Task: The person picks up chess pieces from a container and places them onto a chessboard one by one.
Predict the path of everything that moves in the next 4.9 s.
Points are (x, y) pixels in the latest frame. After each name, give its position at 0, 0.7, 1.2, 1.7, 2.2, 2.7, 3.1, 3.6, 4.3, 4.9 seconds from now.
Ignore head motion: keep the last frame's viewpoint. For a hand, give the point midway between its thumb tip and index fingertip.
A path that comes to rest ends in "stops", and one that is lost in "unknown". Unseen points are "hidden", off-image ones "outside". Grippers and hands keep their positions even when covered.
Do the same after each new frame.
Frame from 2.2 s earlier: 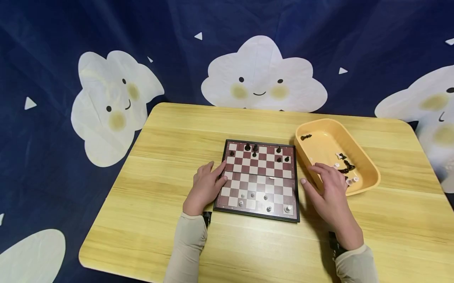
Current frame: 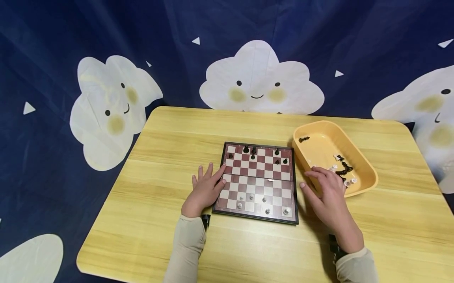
right hand: (303, 181) (312, 172) (328, 167) (382, 173) (386, 175) (355, 171) (342, 172) (335, 176) (326, 186) (326, 185)

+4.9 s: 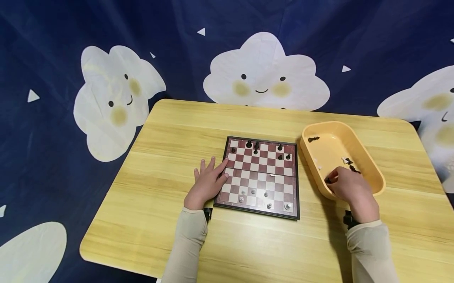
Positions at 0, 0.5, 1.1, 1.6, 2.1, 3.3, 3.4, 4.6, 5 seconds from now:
black chess piece: hidden hidden hidden (326, 173) (317, 159) (333, 148) (334, 148) (301, 158) (293, 154)
right hand: (328, 182) (327, 181) (327, 181) (323, 175) (316, 156) (337, 146) (339, 146) (301, 157) (293, 154)

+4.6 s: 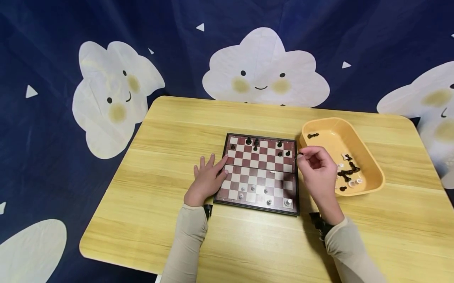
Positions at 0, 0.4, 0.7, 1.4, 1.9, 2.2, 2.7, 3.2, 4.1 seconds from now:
black chess piece: (301, 154) (293, 151) (287, 154) (293, 151) (283, 149) (277, 157) (285, 144) stops
right hand: (301, 154) (293, 151) (289, 153) (294, 149) (283, 150) (278, 157) (287, 143) (291, 145) (291, 147)

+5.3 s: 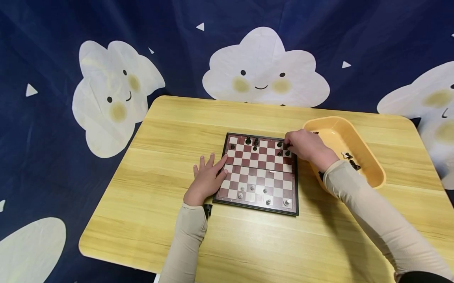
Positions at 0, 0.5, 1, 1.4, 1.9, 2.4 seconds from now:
right hand: (289, 147) (297, 136) (352, 132) (355, 137) (363, 138) (356, 146)

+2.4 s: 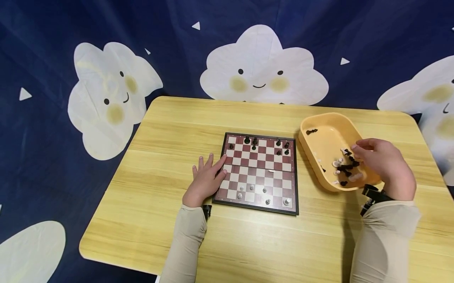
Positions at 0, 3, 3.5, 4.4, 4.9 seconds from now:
small black chess pawn: hidden hidden hidden (334, 150) (326, 137)
right hand: (356, 144) (342, 157) (341, 159) (339, 152) (340, 158)

